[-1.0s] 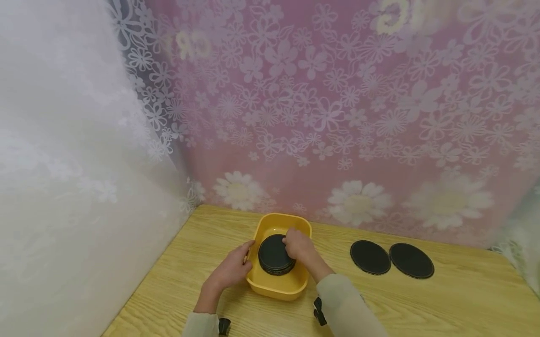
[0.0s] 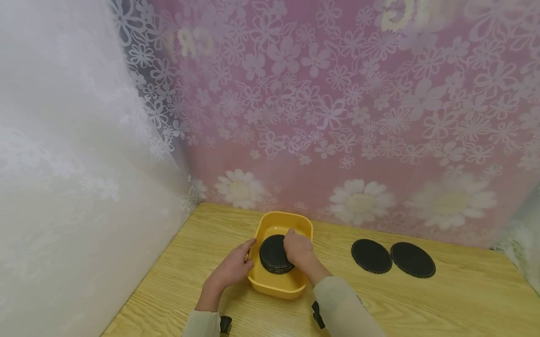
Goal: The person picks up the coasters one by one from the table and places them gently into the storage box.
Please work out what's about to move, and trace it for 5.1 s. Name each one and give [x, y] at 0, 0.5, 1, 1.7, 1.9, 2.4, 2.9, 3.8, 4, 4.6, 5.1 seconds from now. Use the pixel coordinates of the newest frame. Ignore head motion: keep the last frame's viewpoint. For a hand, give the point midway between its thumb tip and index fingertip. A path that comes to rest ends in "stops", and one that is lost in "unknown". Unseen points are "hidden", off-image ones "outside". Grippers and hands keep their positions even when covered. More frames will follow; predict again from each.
round black coaster: [371, 256] [371, 256] [371, 256] [371, 256] [368, 256] [371, 256] [372, 255] [375, 264] [366, 260] [328, 248] [296, 243]
right hand: [296, 240] [294, 240] [299, 224] [354, 242] [369, 244] [377, 245] [378, 239] [391, 253] [384, 252] [347, 242] [316, 236]

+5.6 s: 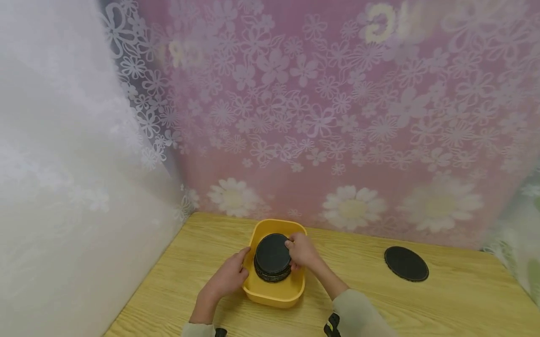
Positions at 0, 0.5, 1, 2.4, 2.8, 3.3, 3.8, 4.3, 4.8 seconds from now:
round black coaster: [406, 263] [406, 263] [406, 263] [406, 263] [406, 263] [406, 263] [405, 266] [406, 267] [414, 270]
right hand: [291, 243] [289, 252] [290, 253] [294, 248] [316, 236] [368, 240] [414, 257] [416, 260] [428, 263]

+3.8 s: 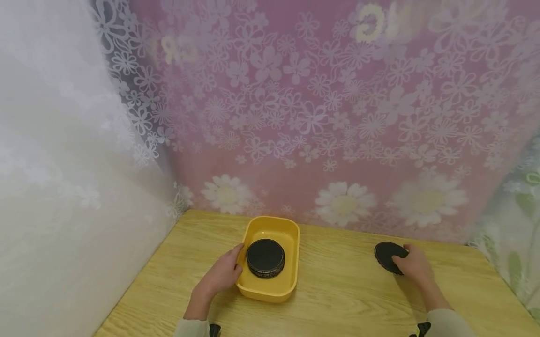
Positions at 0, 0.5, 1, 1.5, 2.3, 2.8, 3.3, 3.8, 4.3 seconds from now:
round black coaster: [393, 258] [394, 259] [402, 261] [399, 265] [344, 251] [294, 245] [268, 248] [265, 249] hidden
right hand: [402, 250] [404, 252] [415, 255] [416, 257] [361, 243] [313, 235] [285, 240] [283, 241] unknown

